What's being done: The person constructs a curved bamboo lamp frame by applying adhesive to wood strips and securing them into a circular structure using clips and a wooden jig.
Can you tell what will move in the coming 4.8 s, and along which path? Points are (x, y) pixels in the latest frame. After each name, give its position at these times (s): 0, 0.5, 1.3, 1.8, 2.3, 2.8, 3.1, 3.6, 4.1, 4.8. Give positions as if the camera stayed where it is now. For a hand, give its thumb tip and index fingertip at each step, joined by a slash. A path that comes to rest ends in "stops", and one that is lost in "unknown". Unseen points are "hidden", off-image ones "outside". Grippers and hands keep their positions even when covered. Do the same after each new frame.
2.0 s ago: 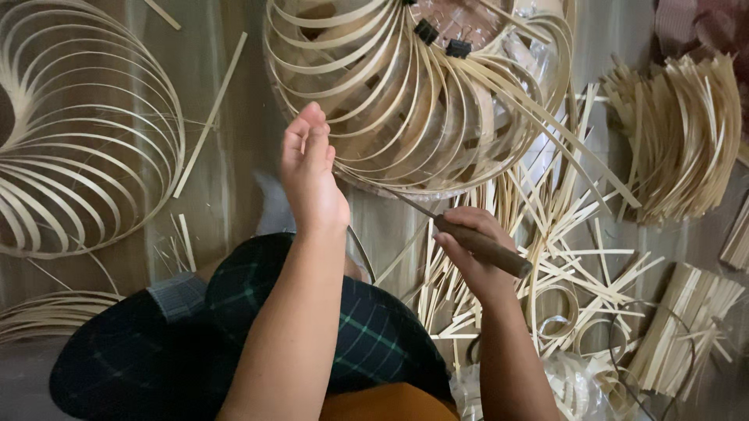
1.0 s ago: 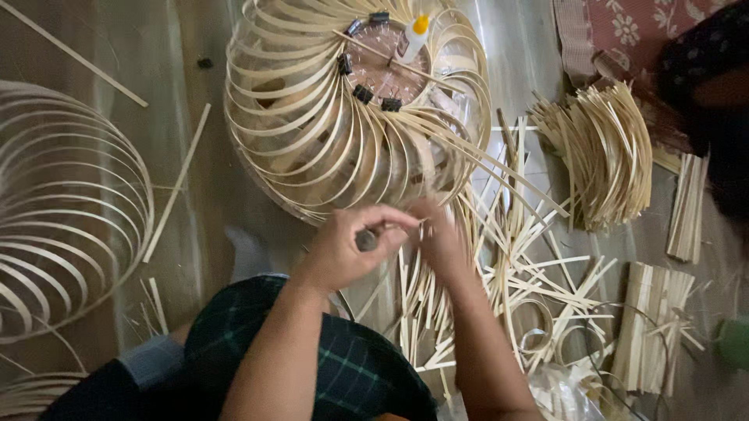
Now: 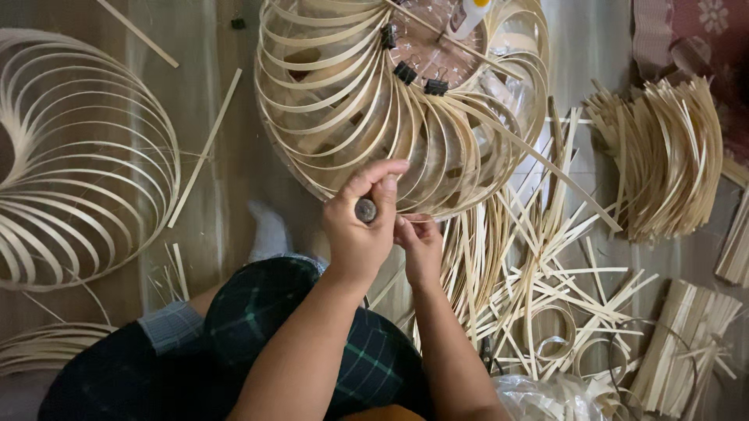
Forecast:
wooden-handled knife: (365, 212) (402, 231) (479, 246) (456, 240) (437, 258) (422, 230) (422, 230) (424, 225) (429, 224) (437, 237)
left hand: (390, 176)/(399, 163) (440, 233)/(450, 211) (354, 160)/(359, 143) (357, 158)/(362, 139) (465, 269)/(480, 253) (448, 213)/(459, 208) (448, 201)/(458, 195) (453, 198)/(462, 192) (457, 202)/(465, 194) (473, 220)/(478, 212)
right hand: (402, 219)/(403, 217) (399, 223)/(397, 216) (447, 237)/(447, 227) (422, 234)/(430, 224) (421, 231)/(427, 220) (464, 239)/(461, 237) (440, 220)/(444, 219) (436, 219)/(442, 219) (435, 216)/(431, 217) (435, 219)/(434, 218)

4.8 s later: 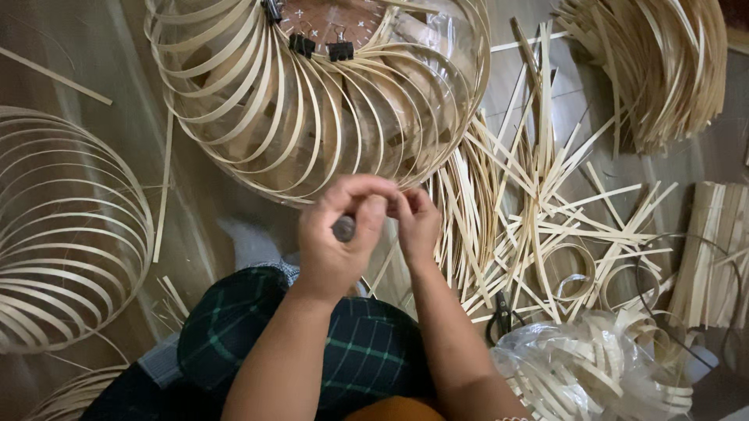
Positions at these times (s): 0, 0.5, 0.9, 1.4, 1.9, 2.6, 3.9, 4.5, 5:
wooden-handled knife: (344, 228) (338, 224) (371, 223) (444, 170) (485, 166) (432, 186) (395, 276) stops
bamboo lamp frame on round wooden jig: (317, 51) (317, 51) (317, 51) (317, 51) (317, 51) (329, 54) (322, 53) (310, 70) (310, 70)
thin bamboo strip: hidden hidden hidden hidden hidden hidden hidden (490, 198) (488, 214)
left hand: (383, 200)/(389, 189) (371, 192)/(375, 179) (412, 213)/(413, 192) (363, 177)/(368, 143) (353, 176)/(315, 144) (344, 172)/(275, 128) (293, 147)/(246, 109) (295, 144)/(257, 112) (297, 145)/(270, 115)
right hand: (395, 196)/(395, 195) (397, 195)/(394, 199) (393, 202)/(395, 190) (416, 168)/(415, 169) (476, 153)/(480, 148) (437, 169)/(430, 156) (437, 231)/(442, 231) (484, 233)/(489, 230) (484, 244)/(483, 250)

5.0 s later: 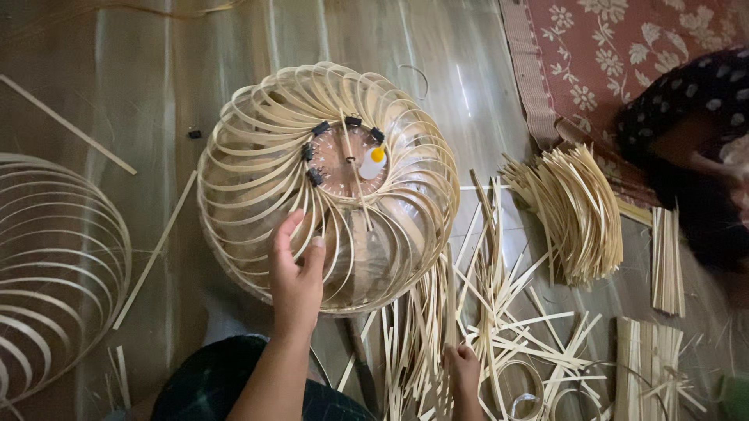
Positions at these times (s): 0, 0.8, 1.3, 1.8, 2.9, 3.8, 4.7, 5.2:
thin bamboo strip: (451, 310) (430, 298) (390, 320) (393, 335) (404, 345) (393, 312) (408, 350) (382, 344)
thin bamboo strip: hidden hidden hidden (425, 312) (442, 286) (394, 282) (413, 314) (401, 322)
left hand: (318, 239)/(298, 213) (390, 282)/(381, 252) (369, 265)/(375, 252) (371, 269)/(385, 256) (377, 271)/(380, 264) (348, 251)/(347, 243) (388, 273)/(388, 270) (377, 280)/(379, 271)
right hand: (447, 338)/(446, 345) (425, 333)/(423, 332) (437, 330)/(426, 333) (434, 333)/(422, 334) (435, 310)/(434, 303) outside (461, 355)/(461, 353) (421, 357)/(418, 349)

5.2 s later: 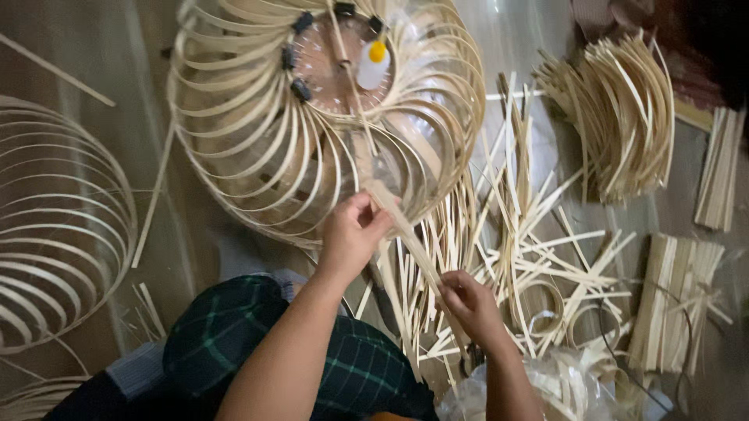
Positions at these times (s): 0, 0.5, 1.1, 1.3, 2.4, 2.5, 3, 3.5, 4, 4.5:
thin bamboo strip: (398, 281) (394, 295) (419, 293) (418, 281) (418, 296) (414, 302) (409, 295) (385, 257) (408, 199) (401, 186)
thin bamboo strip: (419, 257) (413, 250) (548, 348) hidden hidden hidden hidden hidden hidden hidden
thin bamboo strip: hidden hidden hidden (536, 322) (425, 274) (431, 279) (410, 277) (386, 257) (410, 198) (403, 185)
left hand: (391, 214)/(394, 204) (391, 207)/(389, 197) (411, 221)/(415, 212) (408, 213)/(416, 203) (380, 207)/(389, 192) (376, 205)/(385, 195) (373, 205)/(377, 183) (346, 176)/(353, 160) (327, 167)/(317, 136) (341, 173)/(336, 135)
right hand: (440, 291)/(438, 283) (443, 289)/(439, 288) (530, 383)/(532, 388) (522, 345)/(526, 344) (449, 304)/(444, 305) (461, 295)/(450, 296) (464, 286)/(478, 275) (399, 261)/(392, 252) (418, 214)/(415, 200) (396, 188)/(390, 169)

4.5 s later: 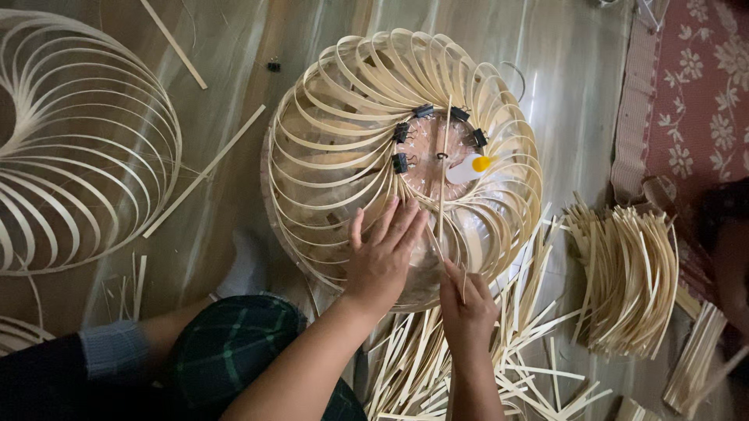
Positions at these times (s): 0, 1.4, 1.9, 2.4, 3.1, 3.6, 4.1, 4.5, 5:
white glue bottle with yellow cap: (468, 170) (468, 170) (468, 170) (468, 170) (469, 167) (473, 232) (459, 231) (457, 228) (448, 220)
thin bamboo strip: (456, 281) (481, 298) (483, 300) (486, 301) (497, 303) (453, 291) (452, 294) (450, 290) hidden
thin bamboo strip: (459, 281) (484, 300) (486, 302) (489, 304) (501, 309) (502, 318) (502, 328) (502, 336) (503, 327)
right hand: (447, 277)/(450, 259) (459, 251)/(456, 242) (459, 252)/(457, 241) (461, 247)/(454, 240) (447, 170)/(478, 148) (457, 245)/(479, 223) (441, 234)/(465, 217) (442, 228)/(464, 215) (433, 219)/(456, 206)

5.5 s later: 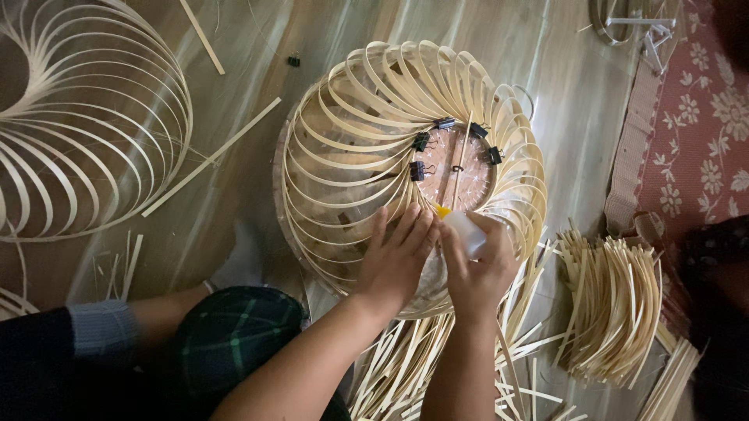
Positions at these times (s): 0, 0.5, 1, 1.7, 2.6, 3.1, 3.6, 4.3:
white glue bottle with yellow cap: (463, 230) (476, 239) (524, 212) (493, 191) stops
black binder clip: (494, 156) (494, 156) (494, 156) (494, 156) (544, 218) (436, 200) (434, 204) (447, 205)
thin bamboo strip: hidden hidden (455, 305) (453, 305) (456, 300) (459, 294) (461, 289) hidden
thin bamboo strip: (501, 337) (505, 342) (487, 286) (491, 298) (488, 294) hidden hidden hidden
left hand: (417, 255)/(434, 221) (417, 255)/(437, 214) (429, 269)/(440, 225) (418, 258)/(443, 224) (427, 255)/(441, 219) (423, 256)/(440, 225) (421, 258)/(440, 222) (430, 255)/(446, 230)
right hand: (447, 223)/(472, 216) (464, 235)/(482, 228) (509, 212)/(530, 199) (525, 202)/(536, 190) (557, 217)/(551, 222) (443, 201)/(449, 194) (440, 199)/(446, 192) (455, 258)/(463, 244)

